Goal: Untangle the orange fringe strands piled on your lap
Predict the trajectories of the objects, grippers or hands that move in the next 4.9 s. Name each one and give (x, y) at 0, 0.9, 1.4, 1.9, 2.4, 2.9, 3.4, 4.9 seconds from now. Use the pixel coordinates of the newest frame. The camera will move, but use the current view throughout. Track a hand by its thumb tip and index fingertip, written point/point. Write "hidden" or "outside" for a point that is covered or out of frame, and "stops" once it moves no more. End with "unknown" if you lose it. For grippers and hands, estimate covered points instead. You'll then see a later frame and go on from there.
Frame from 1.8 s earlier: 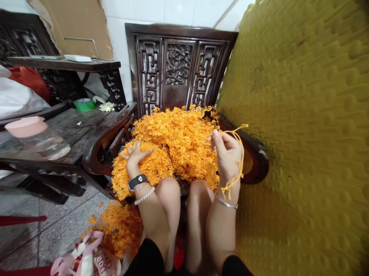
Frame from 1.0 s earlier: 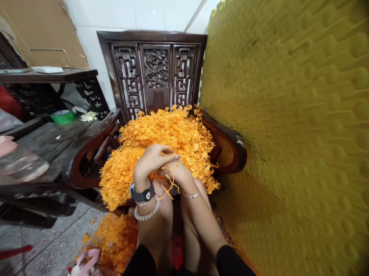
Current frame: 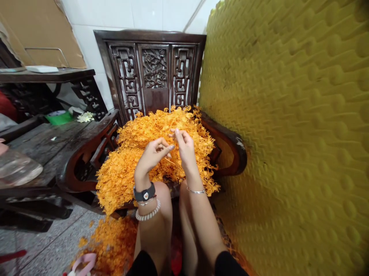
tangled orange fringe sprig: (176, 134) (171, 138) (172, 141) (203, 132) (196, 135) (205, 125) (190, 135) (184, 142)
left hand: (174, 148)/(170, 150) (165, 135)/(160, 149) unknown
right hand: (178, 129)/(172, 135) (165, 143)/(170, 147) (163, 149)/(175, 158) (183, 139)/(187, 153) (187, 145)/(192, 154) (202, 144)/(200, 143) (194, 137)/(196, 152) (194, 149)/(199, 169)

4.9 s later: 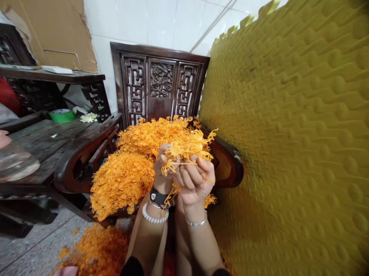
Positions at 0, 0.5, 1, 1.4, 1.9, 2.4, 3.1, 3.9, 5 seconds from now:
tangled orange fringe sprig: (189, 150) (228, 147) (211, 150) (212, 149) (205, 155) (210, 156) (216, 156) (216, 163) (186, 151)
small handful of orange fringe pieces: hidden (127, 151) (174, 155) hidden hidden hidden hidden hidden hidden
left hand: (163, 152)/(180, 162) (120, 143)/(131, 153) (173, 143)/(180, 151) (179, 142)/(183, 151) (197, 153)/(187, 171) (182, 141)/(185, 174) (193, 144)/(184, 172) (187, 138)/(190, 141) (175, 137)/(172, 149)
right hand: (199, 158)/(202, 177) (233, 157)/(235, 177) (207, 161)/(214, 174) (209, 162)/(214, 175) (204, 164)/(214, 176) (223, 165)/(222, 179) (237, 170)/(227, 186) (233, 179)/(233, 184) (200, 143)/(203, 136)

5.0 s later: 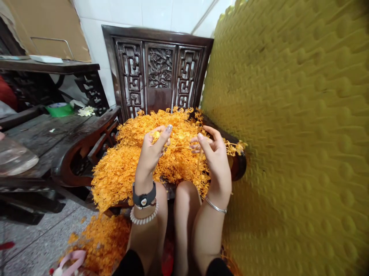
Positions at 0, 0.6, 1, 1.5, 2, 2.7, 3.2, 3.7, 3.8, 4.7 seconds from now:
tangled orange fringe sprig: (183, 143) (157, 135) (160, 146) (191, 149) (190, 144) (201, 149) (221, 146) (218, 154) (212, 154) (214, 156)
small handful of orange fringe pieces: hidden hidden hidden hidden hidden hidden (156, 140) (170, 154) hidden hidden
left hand: (170, 128)/(168, 141) (142, 119)/(152, 135) (145, 138)/(160, 155) (174, 138)/(174, 162) (177, 136)/(175, 158) (190, 134)/(185, 160) (160, 124)/(162, 148) (173, 128)/(182, 133) (186, 134)/(192, 134) (204, 167)/(188, 188)
right hand: (199, 135)/(203, 127) (209, 171)/(189, 185) (167, 143)/(166, 151) (203, 140)/(188, 147) (186, 149)/(193, 170) (210, 157)/(213, 178) (231, 153)/(217, 175) (206, 163)/(214, 180) (197, 165)/(206, 180) (208, 166)/(209, 184)

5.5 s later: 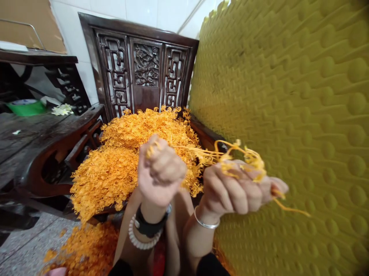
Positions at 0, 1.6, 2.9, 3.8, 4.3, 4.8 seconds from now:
tangled orange fringe sprig: (226, 158) (208, 167) (215, 172) (202, 154) (207, 159) (215, 158)
small handful of orange fringe pieces: (152, 150) (173, 168) (179, 177) (134, 149) (144, 149) hidden
left hand: (155, 138)/(158, 168) (204, 165)/(191, 176) (205, 165)/(196, 191) (123, 136)/(129, 152) (138, 126)/(150, 130) (184, 143)/(189, 156)
right hand: (246, 177)/(228, 193) (193, 205)/(207, 208) (234, 174)/(225, 195) (210, 156)/(213, 173) (224, 165)/(223, 185) (244, 173)/(228, 185)

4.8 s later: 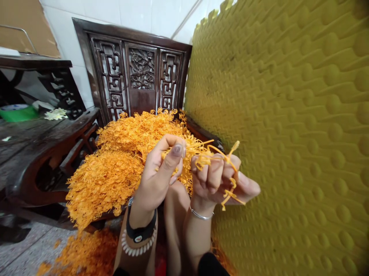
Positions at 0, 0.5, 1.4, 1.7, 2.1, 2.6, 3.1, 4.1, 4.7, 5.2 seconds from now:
tangled orange fringe sprig: (212, 158) (204, 151) (190, 147) (190, 147) (207, 137) (199, 137) (201, 133) hidden hidden (217, 129)
small handful of orange fringe pieces: hidden hidden (167, 159) (161, 158) (176, 162) (171, 160) (144, 153) hidden hidden hidden
left hand: (183, 145)/(188, 157) (147, 153)/(165, 178) (187, 161)/(183, 155) (184, 158)/(180, 156) (199, 157)/(194, 164) (187, 156)/(184, 165) (144, 141)/(156, 156) (87, 146)/(94, 152) (116, 152)/(110, 150) (111, 145)/(106, 143)
right hand: (239, 171)/(225, 182) (230, 175)/(219, 181) (193, 149)/(185, 140) (202, 148)/(191, 147) (238, 153)/(230, 159) (225, 149)/(224, 157) (233, 145)/(239, 149) unknown

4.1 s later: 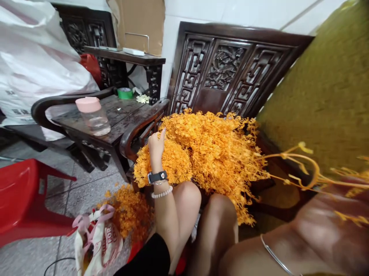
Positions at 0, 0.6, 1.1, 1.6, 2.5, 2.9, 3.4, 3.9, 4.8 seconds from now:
tangled orange fringe sprig: hidden hidden (362, 177) (345, 171) hidden hidden hidden hidden hidden
tangled orange fringe sprig: hidden hidden hidden hidden hidden hidden (267, 148) (258, 145) (272, 153)
left hand: (162, 133)/(163, 139) (175, 144)/(170, 140) (175, 138)/(170, 134) outside/(364, 194) (274, 151)/(297, 158) (259, 150)/(290, 152) (264, 163)/(272, 159) (257, 168)/(260, 156) (268, 153)/(255, 166)

